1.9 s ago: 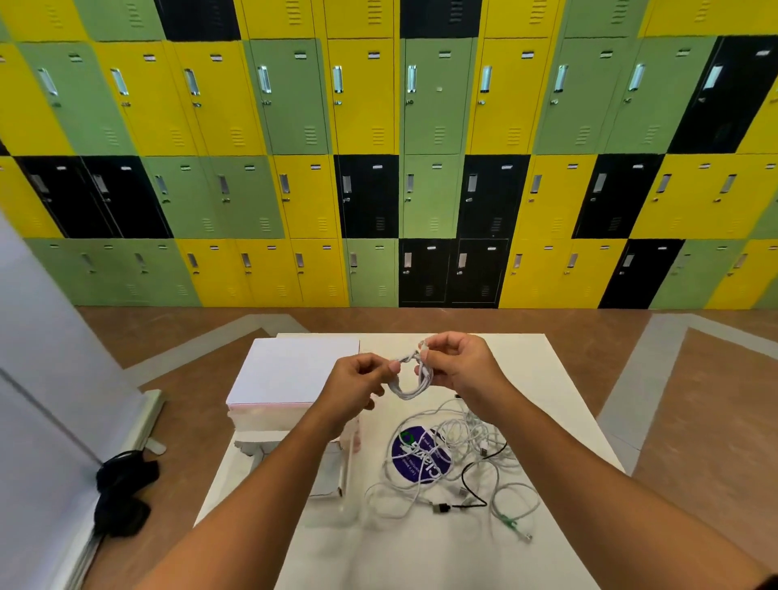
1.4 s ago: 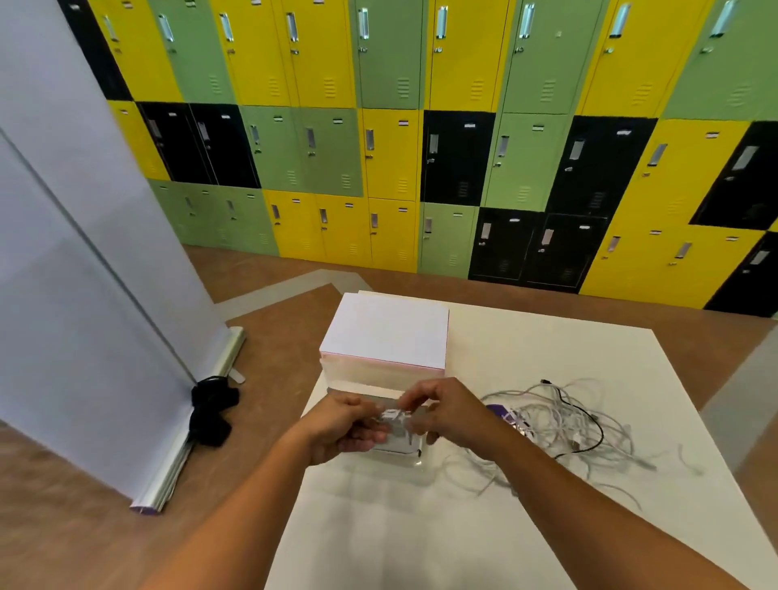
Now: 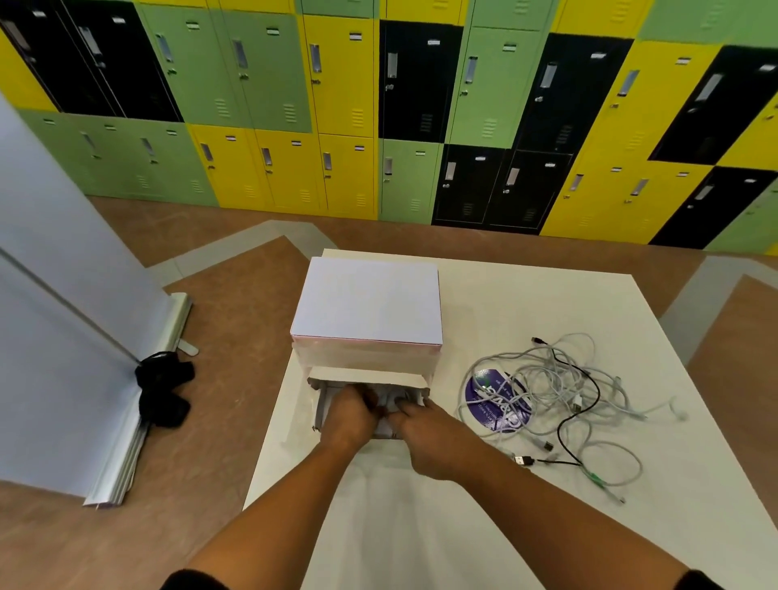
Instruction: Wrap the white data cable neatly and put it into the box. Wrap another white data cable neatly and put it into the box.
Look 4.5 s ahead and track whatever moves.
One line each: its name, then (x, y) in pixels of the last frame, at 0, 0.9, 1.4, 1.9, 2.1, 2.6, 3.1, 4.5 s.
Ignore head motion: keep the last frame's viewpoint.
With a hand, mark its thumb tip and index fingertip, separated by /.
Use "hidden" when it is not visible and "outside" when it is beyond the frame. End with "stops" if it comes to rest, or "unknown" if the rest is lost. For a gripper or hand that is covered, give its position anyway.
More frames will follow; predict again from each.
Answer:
white data cable with green tie: (608, 462) (580, 453) (566, 448) (672, 320) (710, 262) (640, 268) (726, 311) (632, 314)
left hand: (378, 401)/(378, 403) (514, 430)/(526, 426) (567, 438)/(563, 436) (721, 301)/(700, 304) (776, 217)/(766, 221) (658, 197)/(661, 205) (699, 268)/(682, 282) (650, 314)/(658, 339)
right hand: (416, 440)/(390, 413) (564, 444)/(546, 429) (587, 446)/(579, 436) (621, 363)/(623, 376) (612, 371)/(619, 387) (665, 325)/(654, 342) (695, 272)/(654, 284) (650, 306)/(619, 275)

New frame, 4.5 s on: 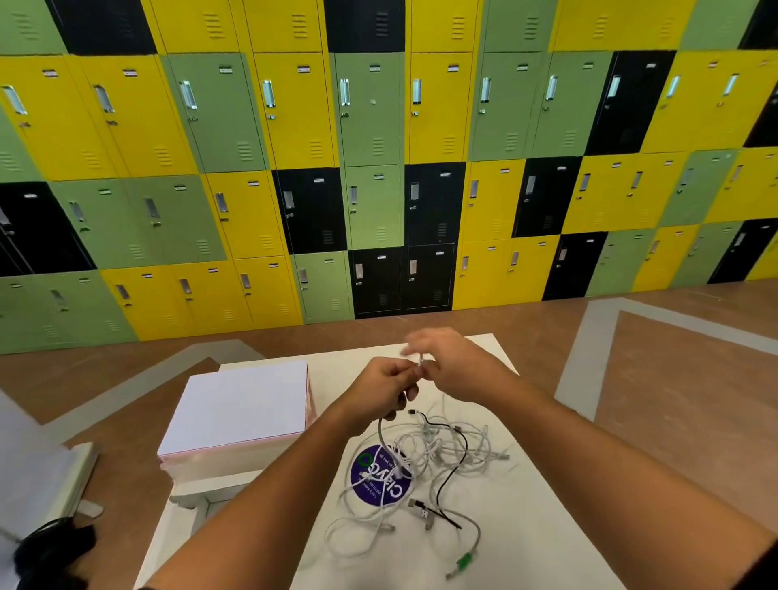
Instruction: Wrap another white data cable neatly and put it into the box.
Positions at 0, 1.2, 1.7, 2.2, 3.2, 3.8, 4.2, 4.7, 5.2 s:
white data cable with green tie: (417, 371) (382, 380) (394, 374) (401, 371) (408, 354) (395, 356) (399, 351) (408, 350) (385, 347)
left hand: (420, 368)/(428, 386) (352, 318)/(368, 330) (388, 353)/(400, 378) (402, 360)/(421, 371) (386, 325)/(403, 331) (388, 337)/(405, 338) (393, 342)/(412, 354) (396, 325)/(409, 340) (371, 325)/(391, 319)
right hand: (421, 363)/(399, 344) (399, 408)/(397, 413) (392, 365)/(395, 370) (410, 350)/(415, 352) (410, 359)/(402, 378) (400, 367)/(399, 378) (412, 330)/(408, 331) (414, 322)/(404, 333) (392, 388)/(383, 389)

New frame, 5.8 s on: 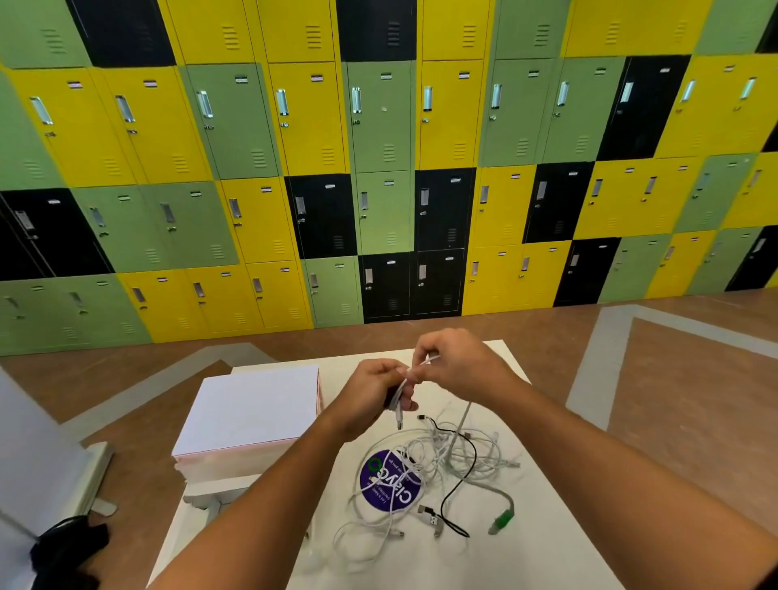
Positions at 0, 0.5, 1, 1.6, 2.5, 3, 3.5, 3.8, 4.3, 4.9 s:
white data cable with green tie: (404, 384) (416, 376) (412, 375) (401, 362) (400, 387) (379, 355) (404, 359) (410, 361) (414, 363) (417, 357)
left hand: (403, 370)/(417, 385) (406, 348)/(415, 365) (404, 344)/(410, 363) (380, 335)/(399, 348) (398, 371)/(412, 383) (363, 329)/(373, 342) (387, 330)/(396, 351) (395, 332)/(401, 354) (404, 333)/(412, 358) (402, 334)/(410, 359)
right hand: (406, 368)/(417, 368) (416, 349)/(418, 358) (417, 351)/(416, 368) (424, 379)/(412, 392) (401, 389)/(404, 392) (445, 354)/(448, 366) (445, 342)/(427, 339) (447, 334)/(432, 333) (420, 355)/(406, 356) (406, 379)/(412, 374)

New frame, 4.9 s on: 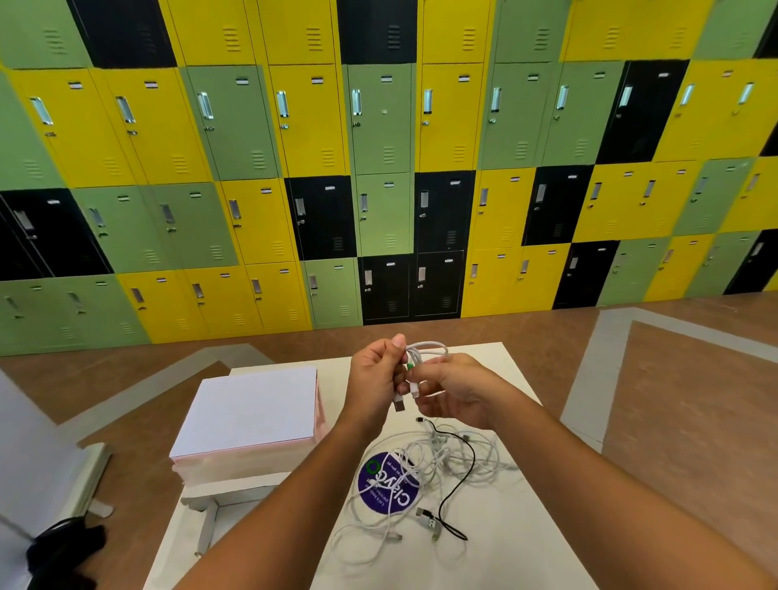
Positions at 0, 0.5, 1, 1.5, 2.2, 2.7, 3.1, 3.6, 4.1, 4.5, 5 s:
white data cable with green tie: (416, 360) (389, 361) (394, 359) (383, 356) (377, 352) (396, 348) (406, 351) (412, 347) (408, 346) (404, 344) (408, 352)
left hand: (401, 337)/(408, 362) (372, 330)/(384, 350) (380, 325)/(392, 346) (365, 325)/(375, 342) (352, 330)/(366, 342) (371, 326)/(385, 342) (383, 325)/(395, 342) (387, 322)/(402, 340) (388, 318)/(401, 334) (388, 316)/(403, 334) (388, 323)/(406, 339)
right hand: (405, 381)/(411, 376) (416, 430)/(403, 418) (395, 429)/(391, 419) (396, 391)/(393, 413) (411, 380)/(409, 383) (431, 358)/(430, 352) (427, 352)/(422, 351) (433, 357)/(429, 352) (418, 360)/(411, 355) (417, 376)/(395, 361) (396, 364)/(388, 365)

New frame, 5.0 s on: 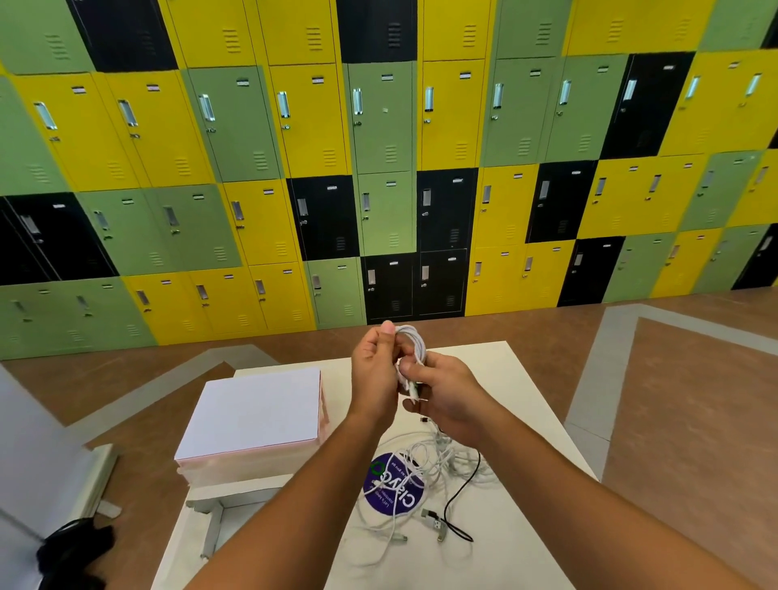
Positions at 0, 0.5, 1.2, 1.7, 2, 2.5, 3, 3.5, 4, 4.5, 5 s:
white data cable with green tie: (411, 353) (417, 356) (401, 372) (395, 367) (391, 356) (393, 363) (409, 359) (407, 351) (409, 357) (404, 352) (344, 391)
left hand: (390, 324)/(409, 340) (398, 330)/(417, 340) (400, 352)/(402, 362) (379, 343)/(392, 351) (375, 330)/(385, 338) (388, 337)/(393, 351) (395, 336)/(411, 345) (393, 329)/(408, 338) (402, 333)/(417, 341) (393, 356)/(389, 349) (339, 395)/(331, 393)
right hand: (399, 365)/(390, 366) (421, 372)/(421, 354) (415, 376)/(430, 385) (416, 381)/(427, 391) (414, 380)/(420, 385) (435, 366)/(437, 371) (412, 381)/(408, 362) (408, 357)/(404, 349) (412, 369)/(405, 369) (421, 356)/(424, 349) (362, 387)/(368, 381)

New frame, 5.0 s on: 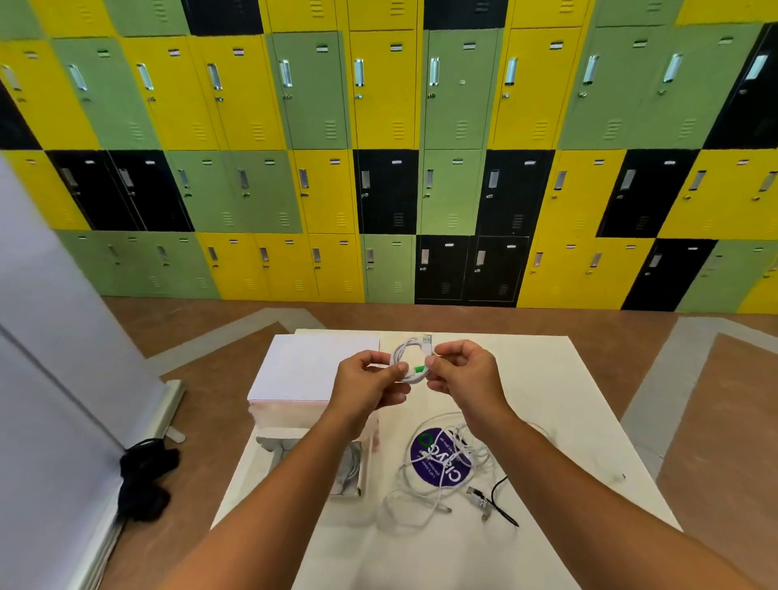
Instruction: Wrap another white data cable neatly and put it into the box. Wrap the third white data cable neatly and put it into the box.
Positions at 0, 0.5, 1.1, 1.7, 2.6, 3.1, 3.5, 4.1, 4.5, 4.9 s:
white data cable with green tie: (411, 360) (300, 446) (296, 466) (305, 462) (305, 467) (305, 467) (305, 467) (305, 467) hidden hidden
white data cable: hidden hidden (408, 453) (408, 453) (408, 453) (408, 453) (432, 449) (437, 415) (507, 309) (543, 269)
left hand: (406, 363)/(397, 360) (298, 456)/(292, 452) (279, 475)/(281, 464) (288, 460)/(298, 459) (380, 488)/(377, 488) (408, 468)/(408, 459) (428, 480)/(421, 482) (423, 435)/(422, 434) (488, 291)/(494, 296) (452, 279)/(458, 286)
right hand: (429, 359)/(435, 354) (312, 450)/(313, 438) (308, 474)/(298, 454) (318, 490)/(306, 463) (410, 474)/(399, 471) (449, 518)/(447, 519) (460, 532)/(457, 532) (532, 529)/(518, 518) (488, 376)/(484, 376) (512, 333)/(503, 341)

